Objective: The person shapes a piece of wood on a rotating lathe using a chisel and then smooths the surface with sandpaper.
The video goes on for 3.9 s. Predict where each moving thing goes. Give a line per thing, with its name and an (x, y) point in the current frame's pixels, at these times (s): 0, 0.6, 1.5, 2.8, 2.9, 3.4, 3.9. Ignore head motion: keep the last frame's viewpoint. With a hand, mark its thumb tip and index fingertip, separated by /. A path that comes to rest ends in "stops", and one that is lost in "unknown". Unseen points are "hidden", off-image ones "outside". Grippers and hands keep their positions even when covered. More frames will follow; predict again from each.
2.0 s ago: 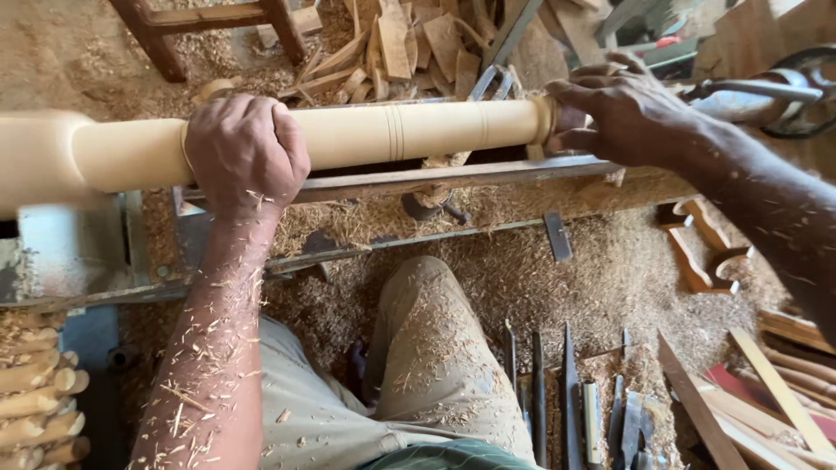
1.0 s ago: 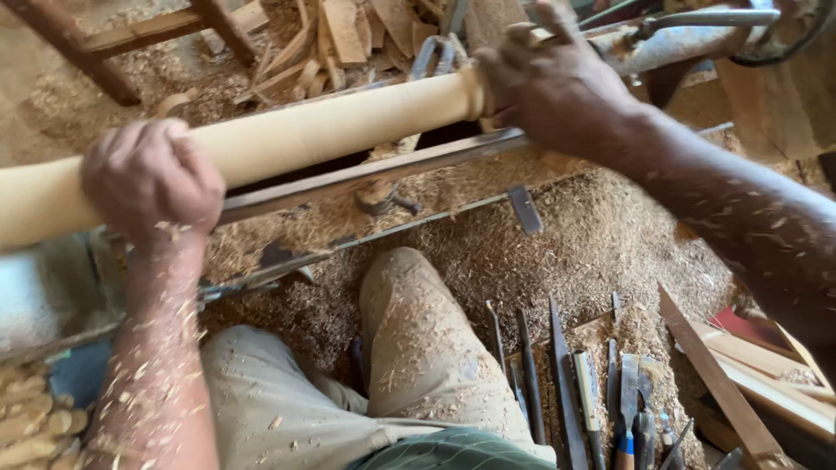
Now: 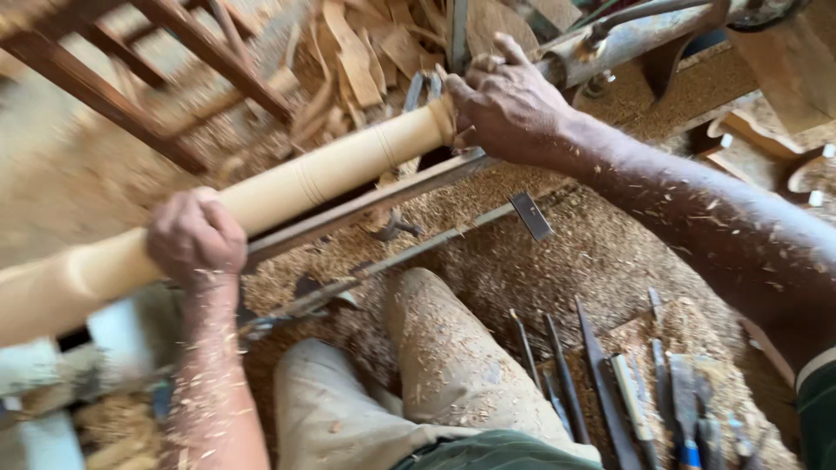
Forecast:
small brown piece of sandpaper: (462, 115) hidden hidden (553, 134) hidden hidden hidden
left hand: (200, 199)/(210, 206) (492, 172)/(489, 179) (472, 105)/(449, 111) (469, 104)/(457, 111) (470, 102)/(455, 110) (475, 102)/(455, 110) (477, 101)/(455, 111)
right hand: (464, 133)/(458, 85) (461, 257)/(509, 178) (468, 228)/(501, 106) (465, 222)/(508, 98) (471, 222)/(497, 107) (471, 225)/(502, 108) (479, 229)/(499, 106)

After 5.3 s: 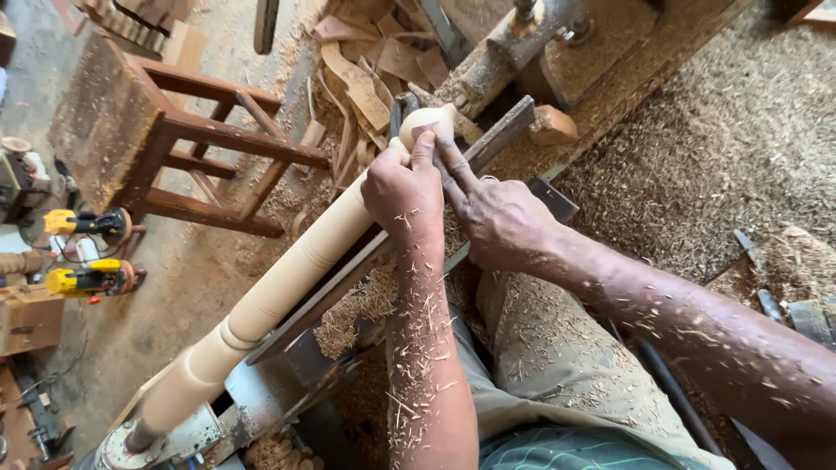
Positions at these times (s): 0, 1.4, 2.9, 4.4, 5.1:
small brown piece of sandpaper: hidden (445, 111) (445, 123) (332, 220) (229, 321)
left hand: (430, 132)/(417, 168) (441, 79)/(426, 93) (260, 270)/(280, 282) (331, 333)/(320, 319) (342, 418)/(346, 425)
right hand: (482, 226)/(437, 145) (431, 164)/(401, 119) (446, 143)/(423, 115) (345, 242)/(312, 208) (238, 345)/(215, 317)

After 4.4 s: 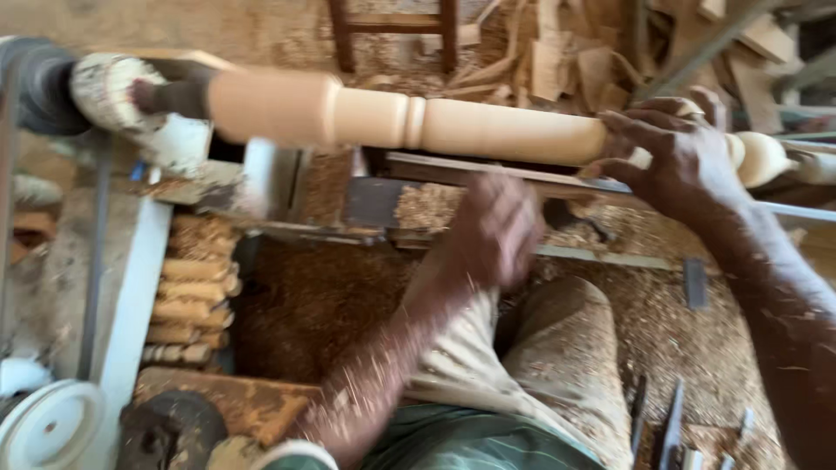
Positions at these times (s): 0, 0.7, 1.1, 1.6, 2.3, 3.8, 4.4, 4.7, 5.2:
small brown piece of sandpaper: (614, 144) (430, 115) (433, 119) (393, 104) (365, 177) (378, 112) (379, 111) (361, 118) (372, 115)
left hand: (533, 223)/(524, 203) (393, 286)/(385, 294) (388, 287)/(381, 295) (394, 275)/(390, 263) (391, 174)/(395, 172) (379, 128)/(368, 136) (394, 131)/(381, 133) (388, 130)/(377, 134) (390, 139)/(380, 121)
right hand: (596, 169)/(609, 117) (407, 141)/(410, 95) (419, 144)/(421, 108) (369, 125)/(381, 75) (402, 194)/(402, 177) (326, 250)/(377, 161) (338, 247)/(399, 153) (350, 243)/(397, 150) (379, 212)/(401, 137)

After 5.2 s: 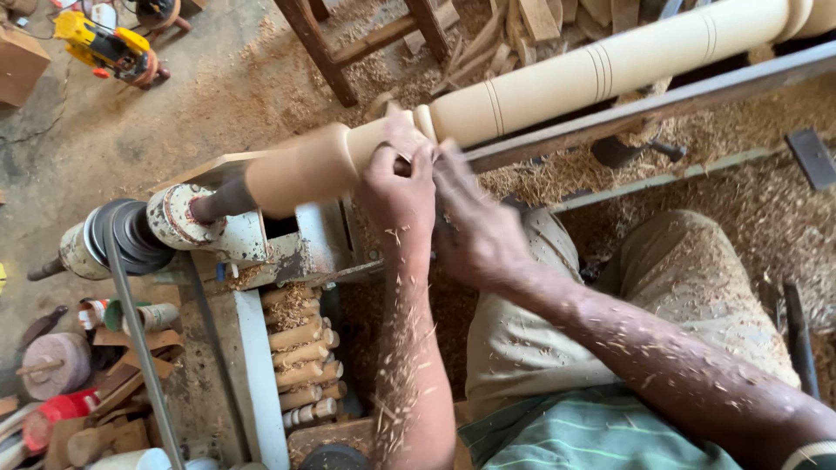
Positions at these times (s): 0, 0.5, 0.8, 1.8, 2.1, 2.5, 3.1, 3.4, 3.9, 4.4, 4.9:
small brown piece of sandpaper: (398, 132) (438, 114) (447, 120) (447, 128) (453, 128) (449, 126) (468, 122) (583, 79) (790, 17) (805, 10) (798, 2)
left hand: (423, 147)/(407, 135) (426, 90)/(416, 84) (447, 88)/(437, 86) (456, 103)/(446, 90) (472, 104)/(465, 88) (465, 106)/(459, 85) (473, 105)/(470, 82) (586, 74)/(580, 55) (780, 1)/outside outside outside
right hand: (441, 219)/(434, 140) (451, 128)/(457, 117) (443, 146)/(463, 130) (446, 139)/(463, 139) (445, 138)/(464, 143) (448, 140)/(470, 141) (464, 124)/(481, 133) (586, 109)/(611, 86) (801, 41)/(824, 42) (818, 29)/(828, 31) (819, 20)/(825, 30)

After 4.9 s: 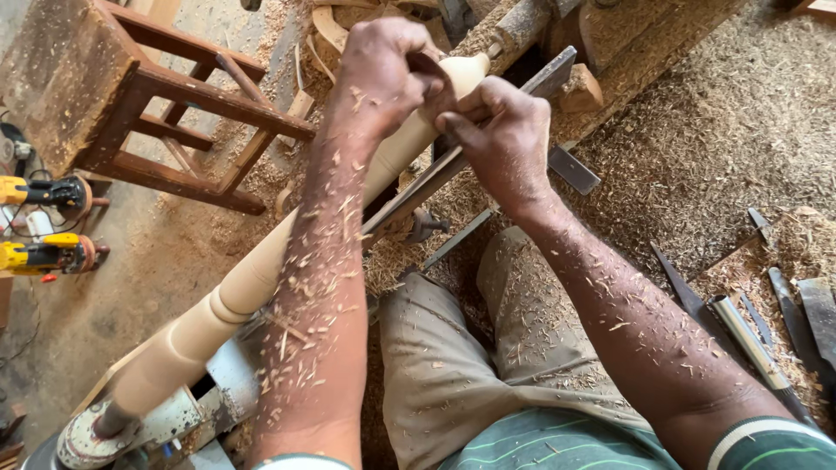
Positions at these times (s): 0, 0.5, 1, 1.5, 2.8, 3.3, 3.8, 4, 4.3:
small brown piece of sandpaper: (436, 89) (470, 142) (436, 116) (429, 121) (455, 115) (458, 95) (452, 110) (462, 102) (468, 89)
left hand: (436, 56)/(429, 65) (467, 138)/(469, 150) (437, 112)/(435, 127) (421, 126)/(414, 148) (251, 229)/(269, 237) stops
right hand: (446, 108)/(457, 111) (464, 136)/(476, 140) (449, 216)/(444, 122) (469, 221)/(440, 134) (473, 116)/(470, 113) (461, 92)/(480, 85) (454, 106)/(473, 98) (464, 100)/(483, 93) (476, 81)/(494, 89)

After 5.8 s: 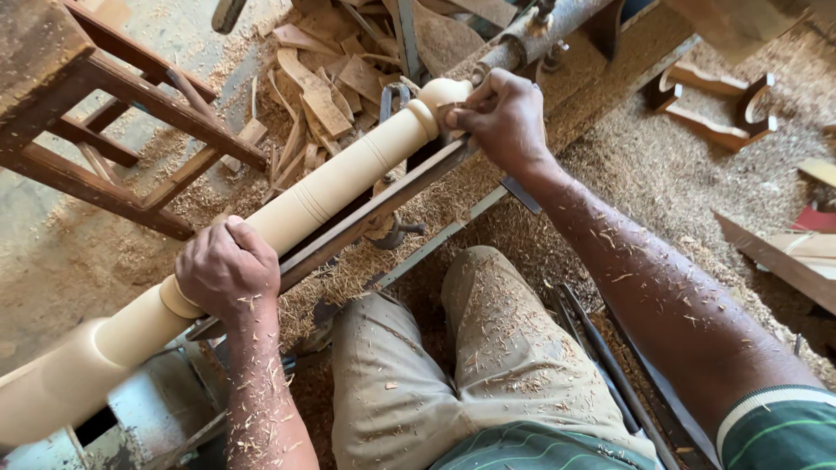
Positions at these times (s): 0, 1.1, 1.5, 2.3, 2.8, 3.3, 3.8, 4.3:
small brown piece of sandpaper: (449, 117) (481, 125) (459, 116) hidden hidden hidden (439, 110) (447, 96)
left hand: (228, 218)/(232, 220) (480, 130)/(473, 134) (453, 110)/(443, 140) (448, 94)/(440, 109) (448, 90)/(440, 108) (455, 90)/(439, 106) (439, 108)/(424, 136) (449, 97)/(435, 126)
right hand: (454, 108)/(471, 106) (492, 123)/(491, 124) (466, 191)/(488, 107) (458, 183)/(473, 88) (471, 179)/(481, 83) (444, 179)/(497, 59) (476, 192)/(453, 106) (483, 205)/(460, 100)

